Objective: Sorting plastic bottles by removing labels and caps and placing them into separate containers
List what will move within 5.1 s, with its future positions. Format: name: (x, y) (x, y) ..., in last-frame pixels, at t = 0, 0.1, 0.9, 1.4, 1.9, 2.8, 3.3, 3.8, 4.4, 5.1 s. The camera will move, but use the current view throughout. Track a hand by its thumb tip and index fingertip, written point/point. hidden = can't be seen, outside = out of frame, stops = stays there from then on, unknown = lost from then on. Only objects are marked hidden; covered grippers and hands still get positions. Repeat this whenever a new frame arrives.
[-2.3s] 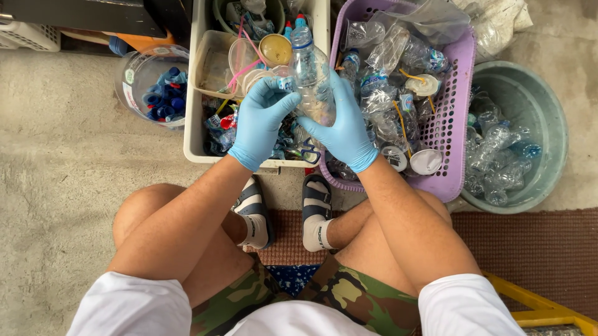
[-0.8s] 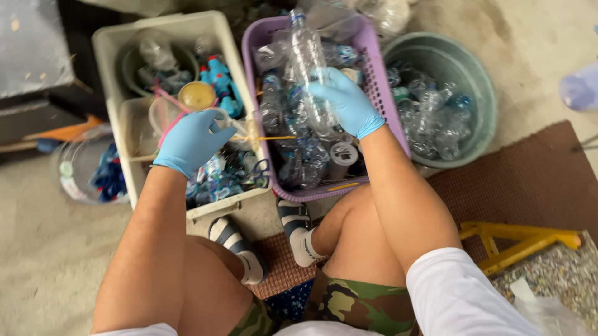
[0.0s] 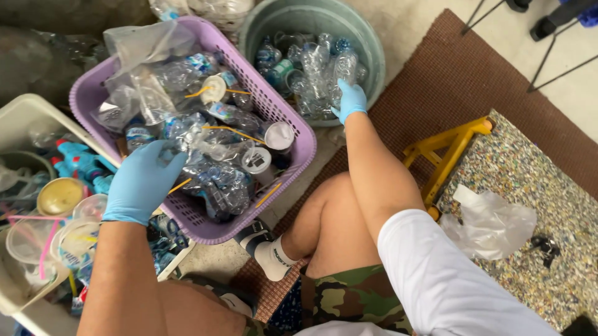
clear plastic bottle with blue neck ring: (190, 133) (190, 133) (190, 133) (190, 133) (156, 128) outside outside outside outside (92, 231)
blue bottle cap: hidden hidden hidden hidden (110, 119) outside outside outside outside (27, 262)
blue-handled scissors: (168, 233) (168, 233) (168, 233) (168, 233) (168, 233) (168, 233) (160, 237) (150, 234) (159, 231) (159, 231)
blue plastic bottle label: (175, 127) (175, 127) (175, 127) (175, 127) (143, 121) outside outside outside outside (112, 224)
left hand: (184, 155)/(175, 148) (184, 153)/(177, 147) (176, 153)/(166, 145) (154, 166)/(140, 160) (107, 222)/(89, 210) outside outside outside outside (39, 271)/outside
right hand: (338, 79)/(355, 83) (343, 83)/(362, 87) (357, 72)/(380, 64) (189, 142)/(195, 126) (173, 131)/(179, 134) (116, 226)/(100, 212) (174, 229)/(177, 225) (170, 220)/(166, 212) (123, 246)/(99, 216) (112, 267)/(49, 223)

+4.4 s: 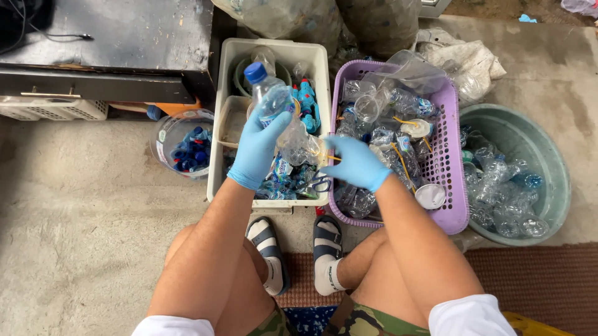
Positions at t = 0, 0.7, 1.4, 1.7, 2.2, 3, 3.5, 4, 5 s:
clear plastic bottle with blue neck ring: (280, 114) (331, 147) (329, 148) (327, 148) (333, 150) (326, 145) (330, 137) (319, 138) (300, 151)
blue bottle cap: (255, 73) (304, 132) (302, 137) (301, 140) (310, 140) (301, 134) (244, 95) (157, 126) hidden
blue plastic bottle label: (274, 107) (341, 153) (339, 150) (339, 149) (343, 154) (338, 146) (342, 139) (327, 139) (300, 151)
left hand: (290, 113)/(279, 89) (311, 142)/(315, 114) (314, 137)/(312, 125) (309, 135)/(307, 131) (310, 138)/(311, 125) (305, 131)/(306, 126) (250, 103)/(247, 94) (162, 128)/(158, 118) (315, 160)/(310, 131)
right hand: (320, 169)/(323, 141) (332, 176)/(326, 124) (334, 171)/(330, 129) (335, 170)/(331, 128) (335, 176)/(329, 133) (336, 163)/(333, 123) (337, 156)/(340, 111) (317, 163)/(321, 117) (293, 187)/(297, 134)

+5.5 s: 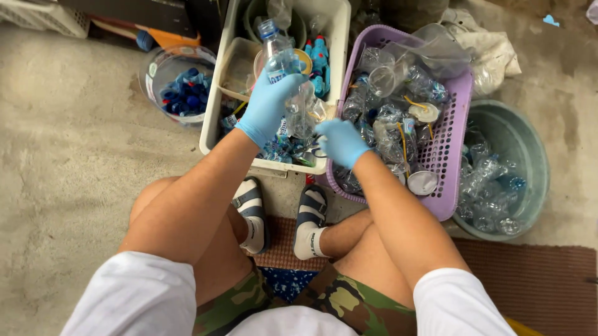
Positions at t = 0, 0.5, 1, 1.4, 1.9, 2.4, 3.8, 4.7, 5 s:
clear plastic bottle with blue neck ring: (286, 79) (309, 80) (302, 59) (309, 64) (268, 43) (282, 56) (342, 68) (343, 71) (347, 77)
blue-handled scissors: (313, 149) (339, 139) (387, 119) (362, 123) (356, 117) (311, 150) (321, 158) stops
blue plastic bottle label: (282, 69) (306, 58) (295, 43) (302, 47) (254, 24) (263, 27) (346, 63) (344, 61) (333, 69)
left hand: (301, 78)/(301, 64) (323, 71)/(324, 43) (310, 51)/(306, 22) (320, 60)/(318, 24) (271, 19)/outside (286, 32)/(271, 6) (336, 81)/(339, 72) (312, 62)/(314, 54) (327, 73)/(330, 66)
right hand: (323, 137)/(315, 132) (340, 140)/(341, 143) (387, 143)/(372, 115) (382, 145)/(342, 133) (356, 135)/(347, 116) (319, 151)/(325, 158) (346, 109)/(350, 83) (353, 109)/(379, 64) (345, 116)/(366, 68)

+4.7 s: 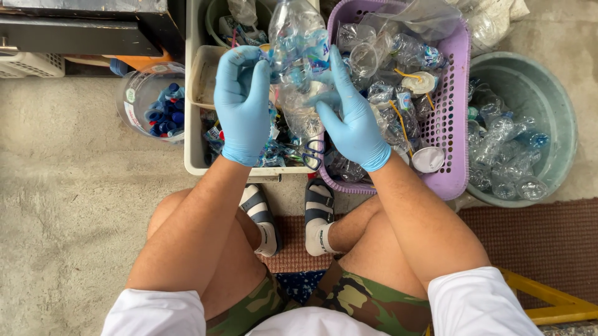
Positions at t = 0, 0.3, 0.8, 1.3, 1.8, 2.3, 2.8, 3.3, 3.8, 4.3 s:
clear plastic bottle with blue neck ring: (301, 65) (304, 73) (315, 79) (315, 73) (316, 83) (305, 73) (305, 72) (349, 60) (457, 67) (495, 139)
blue plastic bottle label: (297, 56) (287, 67) (295, 81) (289, 73) (286, 76) (280, 73) (268, 93) (267, 110) hidden hidden
left hand: (261, 65)/(259, 56) (282, 72)/(283, 64) (292, 74)/(286, 72) (285, 74)/(284, 73) (293, 74)/(292, 81) (289, 78)/(286, 74) (275, 94)/(269, 94) (261, 110)/(264, 109) (315, 116)/(307, 107) (359, 121)/(347, 106)
right hand: (322, 103)/(336, 50) (308, 117)/(325, 56) (315, 107)/(315, 76) (311, 104)/(312, 72) (318, 109)/(322, 63) (311, 107)/(319, 58) (311, 113)/(317, 62) (347, 90)/(357, 54) (473, 55)/(465, 58) (486, 138)/(497, 146)

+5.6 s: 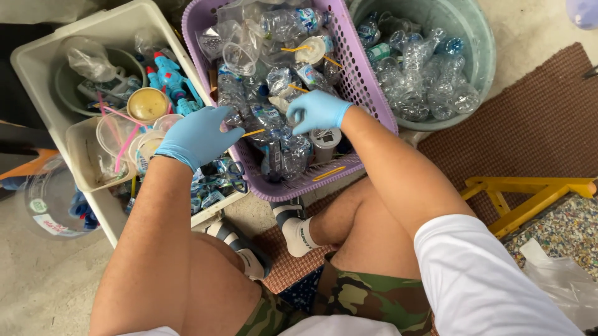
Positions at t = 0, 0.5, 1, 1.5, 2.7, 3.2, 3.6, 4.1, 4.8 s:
crumpled clear Aqua bottle: (285, 145) (279, 145) (218, 147) (33, 225) (16, 146) (57, 150) (61, 155) (69, 157) (80, 163)
blue-handled scissors: (230, 176) (230, 176) (230, 176) (217, 183) (153, 96) (148, 157) (166, 163) (177, 150) (182, 152)
left hand: (244, 129)/(230, 114) (253, 139)/(241, 112) (231, 135)/(208, 103) (46, 195)/(47, 189) outside (20, 127)/outside (40, 132)/(14, 98) (46, 136)/(21, 106) (74, 136)/(33, 110)
right hand: (293, 132)/(289, 116) (290, 124)/(283, 113) (250, 116)/(236, 78) (231, 179)/(231, 178) (183, 121)/(157, 83) (174, 167)/(160, 154) (190, 170)/(179, 163) (195, 160)/(185, 152) (202, 164)/(197, 155)

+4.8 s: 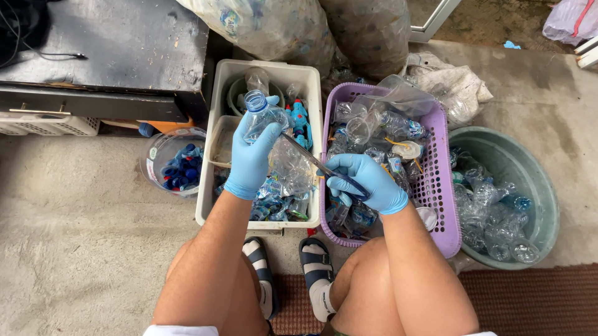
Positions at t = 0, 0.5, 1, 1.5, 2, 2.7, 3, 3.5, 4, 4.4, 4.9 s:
crumpled clear Aqua bottle: (278, 140) (278, 141) (261, 133) (267, 129) (289, 139) (308, 139) (305, 141) (308, 141) (311, 141) stops
blue-handled scissors: (321, 167) (322, 173) (328, 164) (306, 196) (297, 207) stops
left hand: (281, 124)/(271, 100) (283, 125)/(273, 102) (265, 114)/(256, 96) (271, 112)/(254, 95) (302, 122)/(294, 111) (303, 144)/(301, 141) (300, 142)/(298, 145) (298, 140)/(294, 143) (290, 133)/(286, 135) (297, 136)/(295, 131) (280, 128)/(281, 124)
right hand: (329, 182)/(327, 175) (329, 188)/(326, 177) (333, 181)/(330, 171) (311, 196)/(306, 193) (319, 144)/(310, 131) (310, 152)/(328, 126) (313, 155)/(332, 125) (321, 154)/(337, 120) (324, 155)/(340, 123) (323, 152)/(340, 120) (317, 150)/(331, 116)

